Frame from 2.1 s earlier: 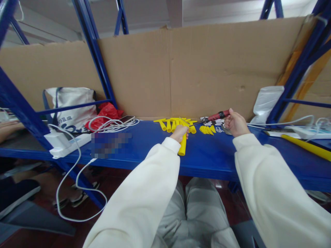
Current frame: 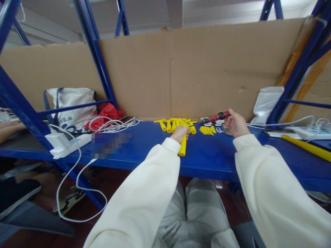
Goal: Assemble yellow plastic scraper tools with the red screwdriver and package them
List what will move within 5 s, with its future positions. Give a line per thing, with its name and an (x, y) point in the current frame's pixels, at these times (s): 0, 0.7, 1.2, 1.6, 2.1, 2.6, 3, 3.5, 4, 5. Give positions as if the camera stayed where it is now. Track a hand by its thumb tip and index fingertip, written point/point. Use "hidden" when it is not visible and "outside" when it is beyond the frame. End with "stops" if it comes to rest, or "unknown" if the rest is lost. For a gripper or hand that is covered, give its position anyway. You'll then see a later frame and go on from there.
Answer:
red and black screwdriver: hidden (217, 115) (218, 117) (218, 117) (217, 115) (217, 116) (220, 121) (214, 124) (201, 134) (201, 137)

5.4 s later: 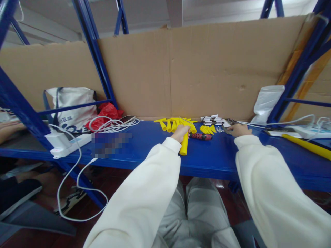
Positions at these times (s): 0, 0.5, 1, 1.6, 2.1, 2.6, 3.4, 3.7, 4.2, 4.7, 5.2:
yellow plastic scraper: (185, 140) (185, 139) (185, 140) (187, 139) (191, 138) (192, 138) (192, 136) stops
left hand: (190, 129)/(189, 127) (191, 129)/(191, 127) (191, 129)/(192, 127) (195, 132)/(197, 123) (196, 133)/(202, 125) (197, 134)/(205, 128) (196, 132)/(203, 125) (195, 135)/(203, 127) (192, 133)/(201, 122) (196, 131)/(193, 119) (196, 132)/(195, 121)

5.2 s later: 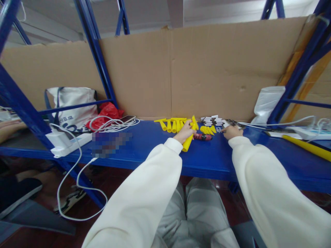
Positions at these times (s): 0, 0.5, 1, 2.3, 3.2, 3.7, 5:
red and black screwdriver: (200, 137) (200, 137) (200, 137) (200, 137) (200, 137) (201, 136) (220, 120)
left hand: (196, 132)/(195, 121) (197, 133)/(195, 121) (199, 135)/(197, 123) (203, 137)/(204, 124) (203, 133)/(202, 122) (194, 128)/(189, 120) (192, 129)/(189, 122)
right hand: (223, 132)/(219, 131) (222, 132)/(220, 133) (220, 131)/(218, 132) (202, 124)/(203, 121) (201, 124)/(203, 121) (199, 135)/(205, 138) (229, 104)/(231, 114)

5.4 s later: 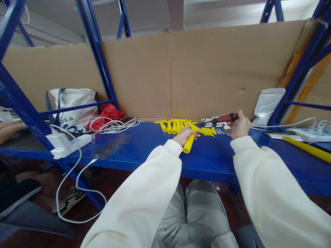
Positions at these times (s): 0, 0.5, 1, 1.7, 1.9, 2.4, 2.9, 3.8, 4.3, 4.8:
red and black screwdriver: (222, 119) (223, 119) (222, 119) (218, 118) (218, 116) (217, 116) stops
left hand: (197, 133)/(195, 126) (198, 134)/(197, 127) (198, 135)/(197, 126) (195, 134)/(191, 125) (194, 133)/(190, 124) stops
right hand: (240, 106)/(238, 115) (240, 105)/(238, 115) (240, 105)/(237, 115) (231, 106)/(233, 111) (234, 105)/(230, 111) (231, 106)/(230, 112) (225, 112)/(226, 111) (226, 108)/(229, 113) (226, 113)/(228, 114) (227, 113)/(228, 112)

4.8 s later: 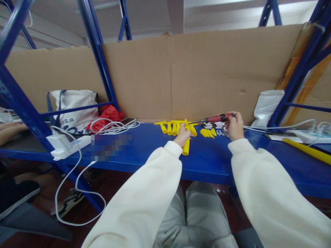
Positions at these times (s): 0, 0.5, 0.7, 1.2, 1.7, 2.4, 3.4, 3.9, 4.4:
right hand: (226, 115)/(228, 114) (226, 109)/(226, 115) (228, 107)/(225, 115) (226, 110)/(227, 117) stops

